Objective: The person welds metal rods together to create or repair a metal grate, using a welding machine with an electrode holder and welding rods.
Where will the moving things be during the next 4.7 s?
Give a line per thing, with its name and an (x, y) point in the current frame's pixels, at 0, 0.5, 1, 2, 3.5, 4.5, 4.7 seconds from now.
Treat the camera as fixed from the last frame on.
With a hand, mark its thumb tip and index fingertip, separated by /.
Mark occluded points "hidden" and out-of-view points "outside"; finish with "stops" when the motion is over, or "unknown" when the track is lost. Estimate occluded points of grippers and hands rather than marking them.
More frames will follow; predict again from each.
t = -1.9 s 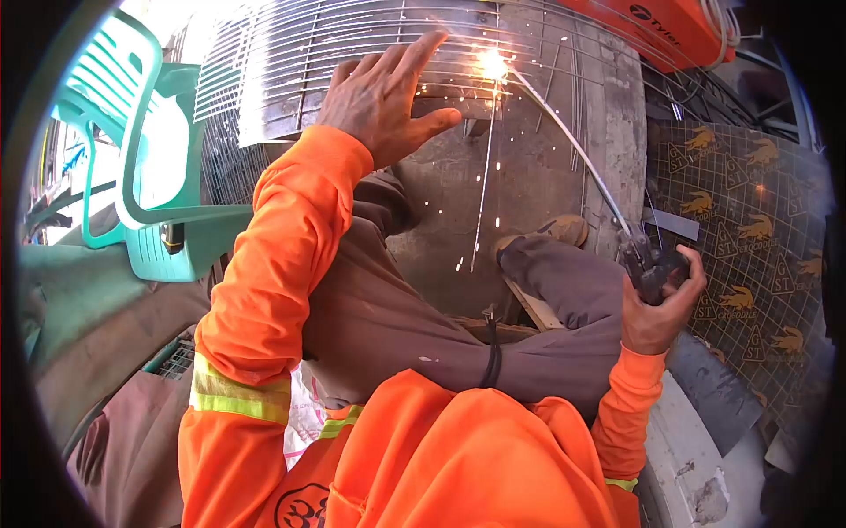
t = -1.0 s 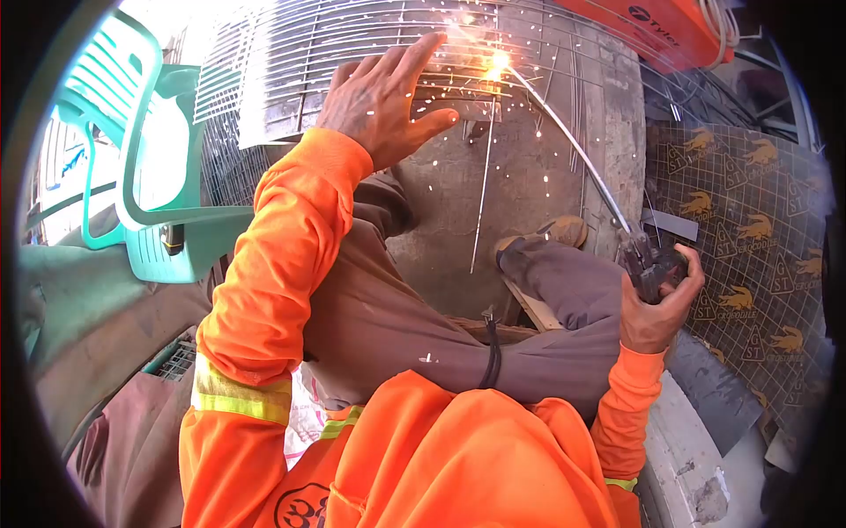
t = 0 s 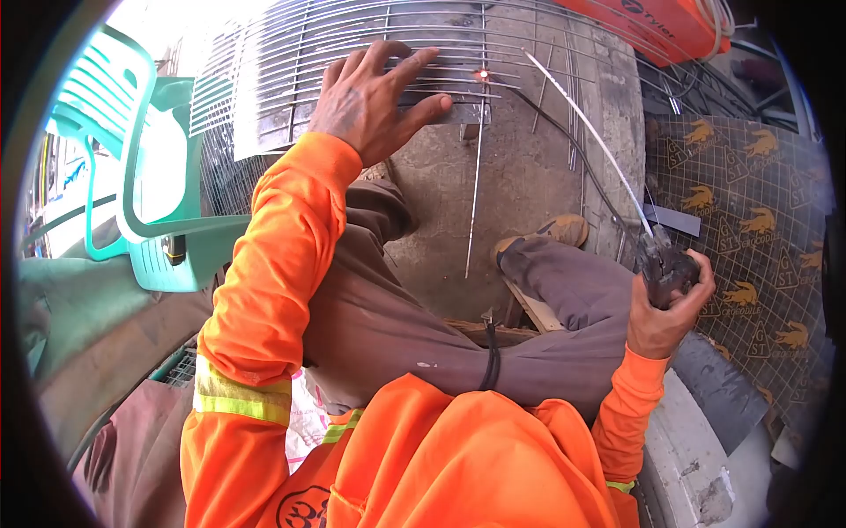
black electrode holder with welding rod: (664, 269) (661, 269) (649, 260) (639, 249) (639, 253) (648, 262) (642, 259)
right hand: (646, 271)/(691, 249) (639, 271)/(688, 247) (626, 261)/(677, 240) (617, 255)/(667, 229) (624, 256)/(675, 231) (629, 267)/(680, 243) (623, 265)/(674, 239)

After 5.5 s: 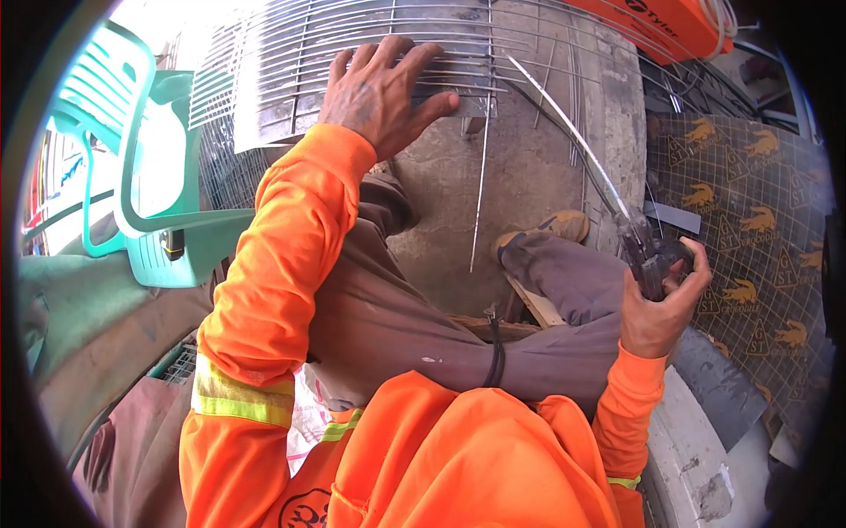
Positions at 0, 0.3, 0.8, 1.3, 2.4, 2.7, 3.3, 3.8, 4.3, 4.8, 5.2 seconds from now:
black electrode holder with welding rod: (652, 259) (651, 258) (642, 254) (636, 249) (630, 253) (629, 252) (631, 252) (628, 248) (631, 251) (628, 249) (681, 237)
left hand: (456, 100)/(433, 45) (458, 97)/(437, 44) (458, 101)/(435, 48) (458, 103)/(434, 45) (456, 104)/(428, 45) (453, 102)/(424, 44) (453, 101)/(428, 31) (450, 99)/(430, 31) (452, 99)/(431, 23) (446, 101)/(426, 28) (438, 69)/(410, 18)
right hand: (628, 259)/(683, 240) (628, 260)/(682, 240) (624, 260)/(676, 232) (623, 255)/(672, 229) (613, 257)/(666, 235) (614, 256)/(665, 231) (615, 256)/(666, 233) (613, 254)/(663, 230) (611, 254)/(665, 232) (611, 255)/(661, 230) (650, 241)/(701, 227)

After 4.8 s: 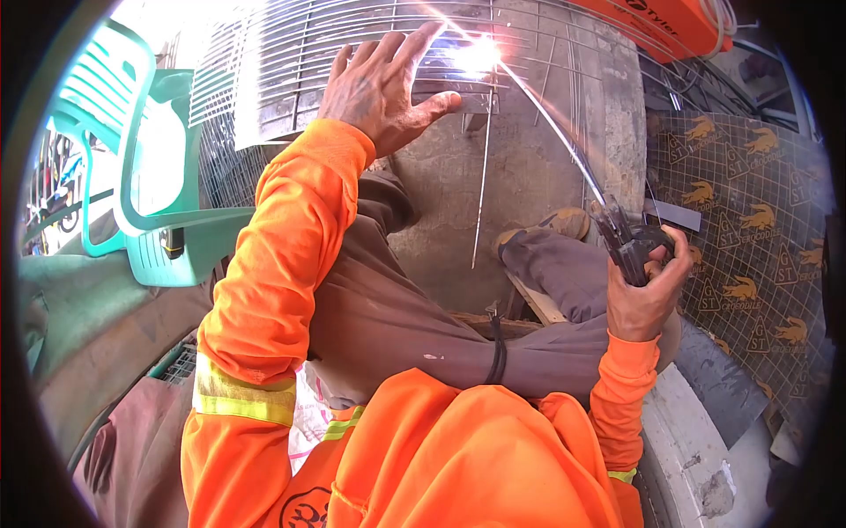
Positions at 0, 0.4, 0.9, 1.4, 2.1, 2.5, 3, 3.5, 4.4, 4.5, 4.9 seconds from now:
black electrode holder with welding rod: (632, 246) (685, 234) (694, 225) (689, 217) (684, 227) (683, 224) (679, 221) (676, 220) (673, 222) (673, 221) (651, 223)
metal rod grate: (391, 51) (393, 46) (399, 29) (381, 26) (396, 26) (400, 23) (400, 45) stops
left hand: (452, 97)/(432, 25) (446, 66)/(417, 15) (404, 26)/(395, 19) (443, 58)/(433, 36) (450, 62)/(435, 35) (449, 63)/(444, 38) (445, 64)/(439, 36) stops
right hand: (615, 252)/(665, 227) (654, 238)/(704, 224) (662, 227)/(701, 216) (664, 217)/(698, 208) (660, 233)/(695, 217) (658, 231)/(695, 213) (652, 232)/(688, 212) (649, 230)/(690, 210) (646, 234)/(683, 213) (646, 232)/(683, 212) (634, 239)/(675, 212)

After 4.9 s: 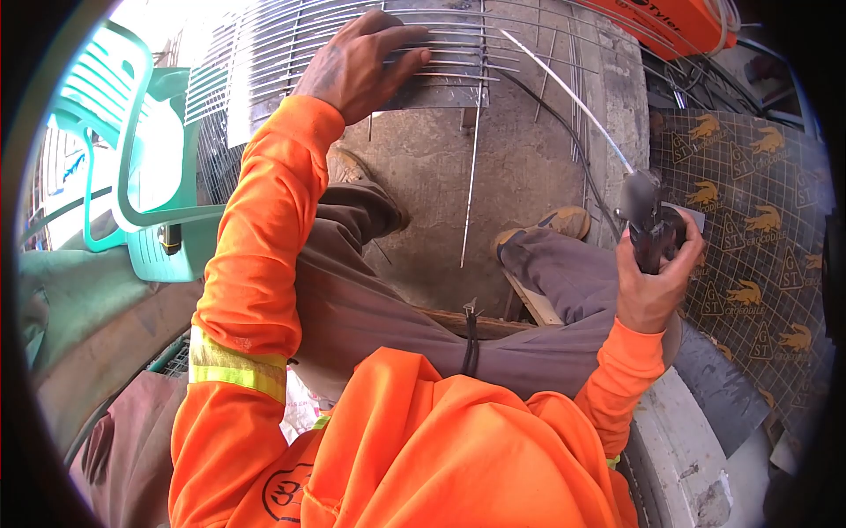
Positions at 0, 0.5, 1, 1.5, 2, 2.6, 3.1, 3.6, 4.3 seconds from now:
black electrode holder with welding rod: (648, 220) (646, 218) (642, 219) (641, 218) (638, 217) (634, 221) (638, 233) (632, 229) (628, 228)
right hand: (630, 238)/(674, 209) (626, 237)/(670, 208) (622, 234)/(664, 204) (621, 234)/(664, 204) (621, 234)/(664, 203) (618, 233)/(665, 203) (614, 236)/(672, 216) stops

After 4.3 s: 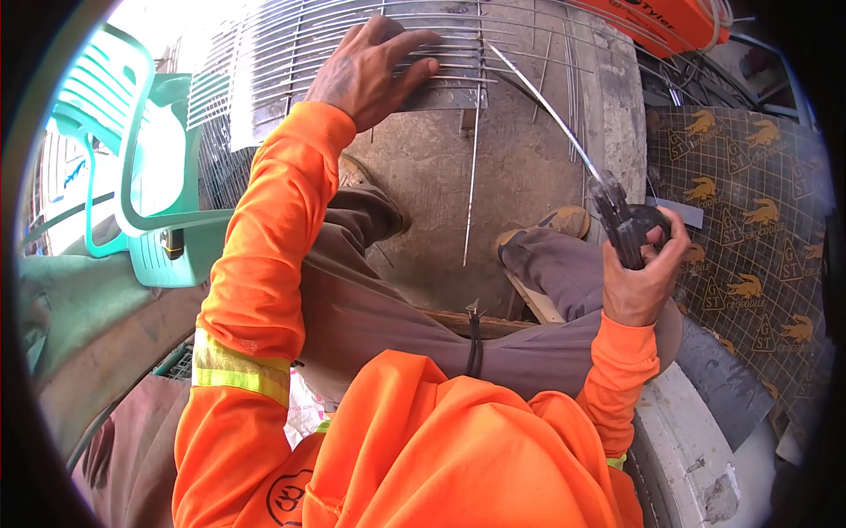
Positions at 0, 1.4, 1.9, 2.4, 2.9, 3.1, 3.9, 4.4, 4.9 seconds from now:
left hand: (433, 65)/(433, 36) (411, 76)/(412, 43) (428, 61)/(414, 14) (437, 68)/(435, 35) (434, 64)/(413, 6) (432, 64)/(413, 7) (400, 25)/outside stops

